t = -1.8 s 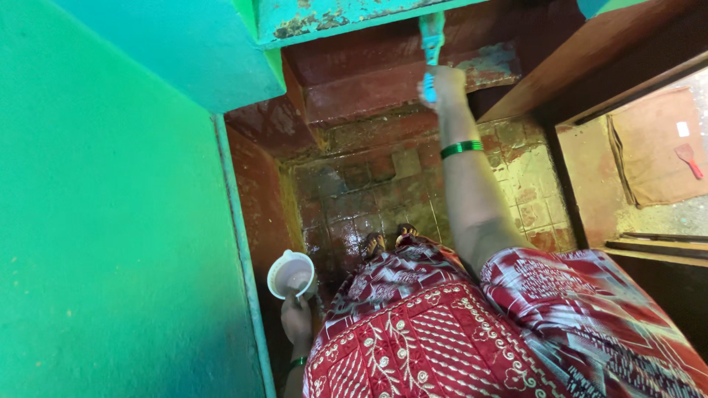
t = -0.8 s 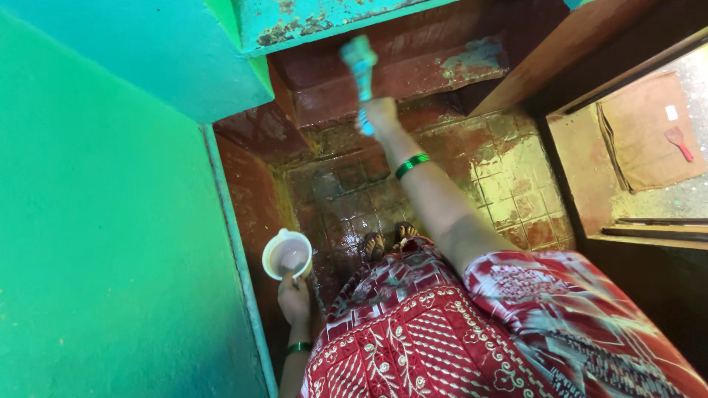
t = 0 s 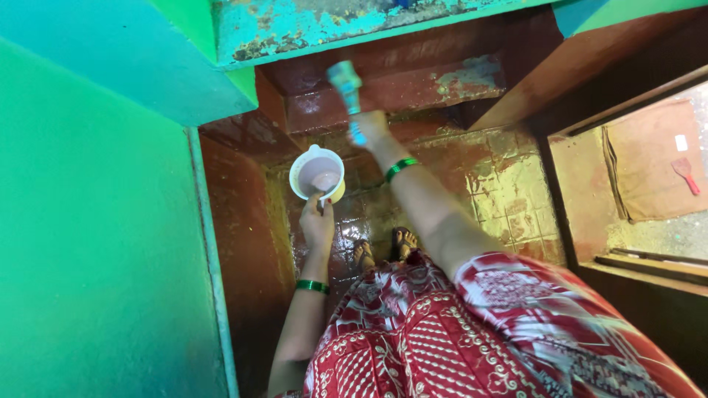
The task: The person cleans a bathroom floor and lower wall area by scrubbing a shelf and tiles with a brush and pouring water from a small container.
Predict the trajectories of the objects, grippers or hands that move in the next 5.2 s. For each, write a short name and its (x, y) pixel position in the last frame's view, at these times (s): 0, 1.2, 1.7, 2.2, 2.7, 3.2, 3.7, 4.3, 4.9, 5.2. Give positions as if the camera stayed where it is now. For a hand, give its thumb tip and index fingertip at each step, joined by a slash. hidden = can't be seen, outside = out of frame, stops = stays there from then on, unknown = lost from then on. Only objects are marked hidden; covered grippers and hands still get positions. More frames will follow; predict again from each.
turquoise long-handled scrub brush: (352, 102) (423, 70) (395, 76) (471, 61) (456, 57) (415, 61) (473, 49) (495, 38) (463, 41) (462, 43)
white plastic mug with spout: (317, 176) (340, 150) (351, 148) (375, 134) (379, 136) (372, 149) (371, 151) (365, 162) (382, 148) (374, 159)
left hand: (328, 201)/(320, 194) (354, 178)/(346, 171) (364, 175)/(356, 168) (387, 161)/(378, 155) (391, 162)/(383, 155) (384, 173)/(376, 166) (385, 175)/(377, 169) (378, 185)/(370, 179) (393, 173)/(385, 166) (386, 182)/(378, 176)
right hand: (351, 118)/(353, 124) (429, 77)/(430, 82) (403, 88)/(404, 94) (460, 69)/(461, 68) (461, 64)/(460, 66) (423, 72)/(422, 78) (466, 59)/(466, 62) (490, 50)/(488, 55) (468, 50)/(465, 56) (455, 52)/(454, 58)

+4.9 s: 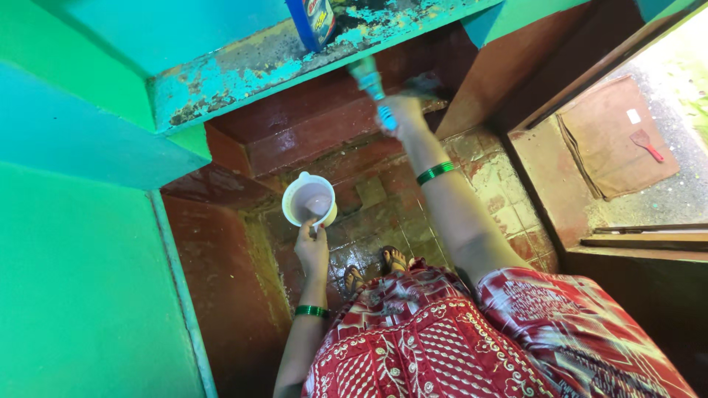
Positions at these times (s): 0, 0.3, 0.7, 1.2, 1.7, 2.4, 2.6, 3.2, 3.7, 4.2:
turquoise long-handled scrub brush: (376, 93) (376, 94) (361, 97) (380, 97) (452, 67) (396, 95) (404, 91) (413, 92) (419, 99) (422, 102)
white plastic mug with spout: (309, 202) (303, 214) (303, 210) (301, 221) (312, 208) (297, 235) (295, 241) (295, 237) (297, 243) (302, 245)
left hand: (322, 226)/(314, 219) (317, 235)/(310, 229) (317, 234)/(311, 227) (314, 242)/(307, 236) (324, 232)/(318, 225) (307, 260)/(301, 253) (304, 266)/(299, 258) (304, 268)/(299, 259) (305, 274)/(300, 265) (307, 277)/(303, 267)
right hand: (382, 100)/(381, 105) (370, 103)/(371, 108) (369, 104)/(368, 109) (377, 110)/(382, 111) (442, 82)/(443, 88) (390, 108)/(394, 103) (388, 101)/(389, 106) (396, 103)/(394, 109) (402, 112)/(399, 112) (400, 118)/(406, 110)

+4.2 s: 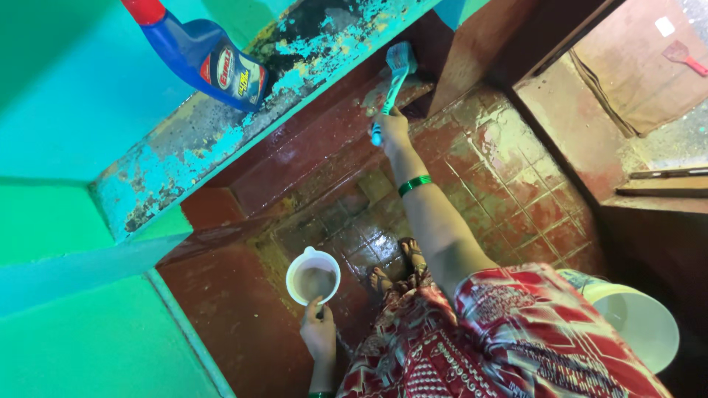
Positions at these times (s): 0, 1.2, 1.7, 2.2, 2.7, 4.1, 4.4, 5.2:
turquoise long-handled scrub brush: (391, 95) (384, 99) (410, 67) (433, 62) (449, 47) (327, 105) (269, 156) (275, 140)
white plastic mug with spout: (313, 277) (315, 279) (313, 287) (315, 288) (314, 291) (255, 278) (240, 274) (233, 293)
left hand: (326, 308)/(320, 299) (326, 308)/(320, 300) (325, 315)/(319, 306) (328, 315)/(321, 307) (326, 318)/(319, 310) (273, 294)/(264, 288) (259, 293)/(251, 287) (253, 306)/(244, 301)
right hand: (373, 120)/(377, 109) (367, 117)/(368, 120) (409, 71)/(406, 74) (442, 62)/(439, 66) (472, 56)/(458, 62) (313, 108)/(316, 108) (258, 161)/(262, 160) (262, 142)/(265, 136)

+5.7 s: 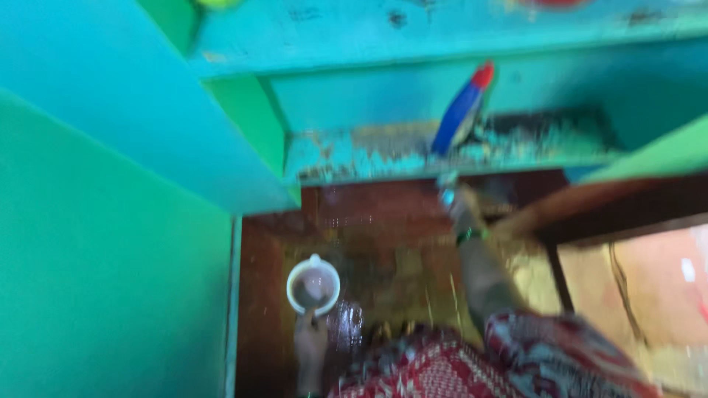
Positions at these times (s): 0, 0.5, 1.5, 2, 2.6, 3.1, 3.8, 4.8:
turquoise long-handled scrub brush: (447, 188) (411, 202) (452, 188) (455, 193) (431, 202) (413, 207) (329, 245) (344, 257)
white plastic mug with spout: (313, 286) (340, 274) (348, 283) (357, 287) (326, 321) (312, 331) (297, 357) (292, 355)
left hand: (320, 318)/(314, 306) (343, 303)/(338, 294) (349, 312)/(346, 303) (359, 316)/(356, 306) (332, 348)/(328, 338) (316, 362)/(312, 353) (300, 389)/(296, 378) (295, 386)/(292, 376)
right hand: (440, 185)/(439, 185) (410, 204)/(411, 205) (454, 187)/(452, 187) (446, 193)/(448, 192) (435, 200)/(431, 200) (399, 200)/(406, 200) (334, 276)/(338, 275) (351, 291)/(354, 282)

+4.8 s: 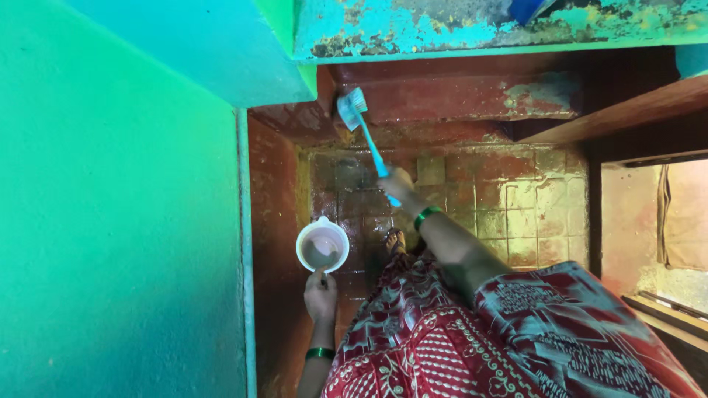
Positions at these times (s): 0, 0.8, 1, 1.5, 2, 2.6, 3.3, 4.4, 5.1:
turquoise long-handled scrub brush: (370, 144) (373, 146) (375, 130) (459, 123) (428, 108) (530, 91) (588, 70) (593, 61) (606, 61)
white plastic mug with spout: (322, 247) (336, 240) (337, 239) (350, 228) (377, 218) (402, 209) (405, 210) (415, 213) (414, 218)
left hand: (329, 275)/(324, 266) (339, 268)/(335, 259) (341, 266)/(338, 258) (353, 256)/(349, 247) (379, 246)/(375, 237) (406, 238)/(400, 229) (413, 237)/(405, 229) (424, 239)/(416, 230) (424, 243)/(416, 234)
right hand: (378, 182)/(380, 173) (394, 169)/(390, 188) (390, 157)/(386, 175) (470, 154)/(468, 164) (442, 130)/(443, 146) (517, 116)/(515, 121) (585, 77)/(579, 80) (595, 71)/(590, 74) (608, 67)/(603, 72)

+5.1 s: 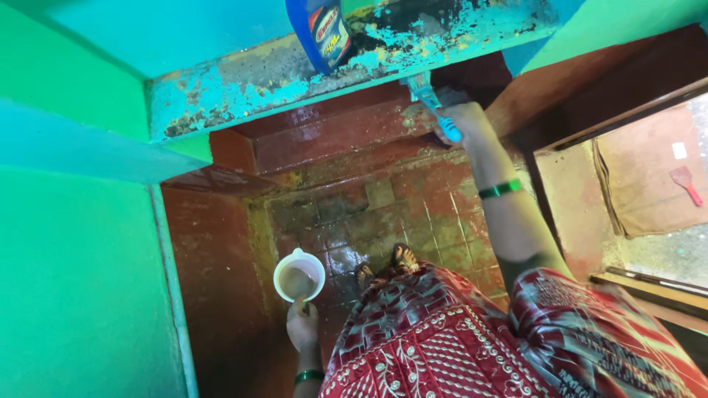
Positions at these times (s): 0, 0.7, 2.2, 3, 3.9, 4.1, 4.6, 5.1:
turquoise long-handled scrub brush: (434, 105) (430, 102) (473, 99) (488, 98) (461, 99) (454, 99) (438, 104) (414, 116)
white plastic mug with spout: (299, 277) (303, 266) (335, 271) (333, 272) (332, 279) (331, 281) (302, 287) (290, 294)
left hand: (311, 300)/(303, 293) (310, 289)/(304, 281) (350, 295)/(340, 289) (347, 294)/(336, 288) (346, 298)/(336, 291) (343, 302)/(333, 296) (318, 308)/(308, 302) (303, 312)/(294, 304)
right hand: (436, 110)/(436, 114) (436, 109)/(435, 114) (475, 98)/(475, 101) (484, 105)/(484, 110) (466, 103)/(465, 110) (457, 104)/(455, 108) (440, 113)/(437, 117) (418, 125)/(418, 126)

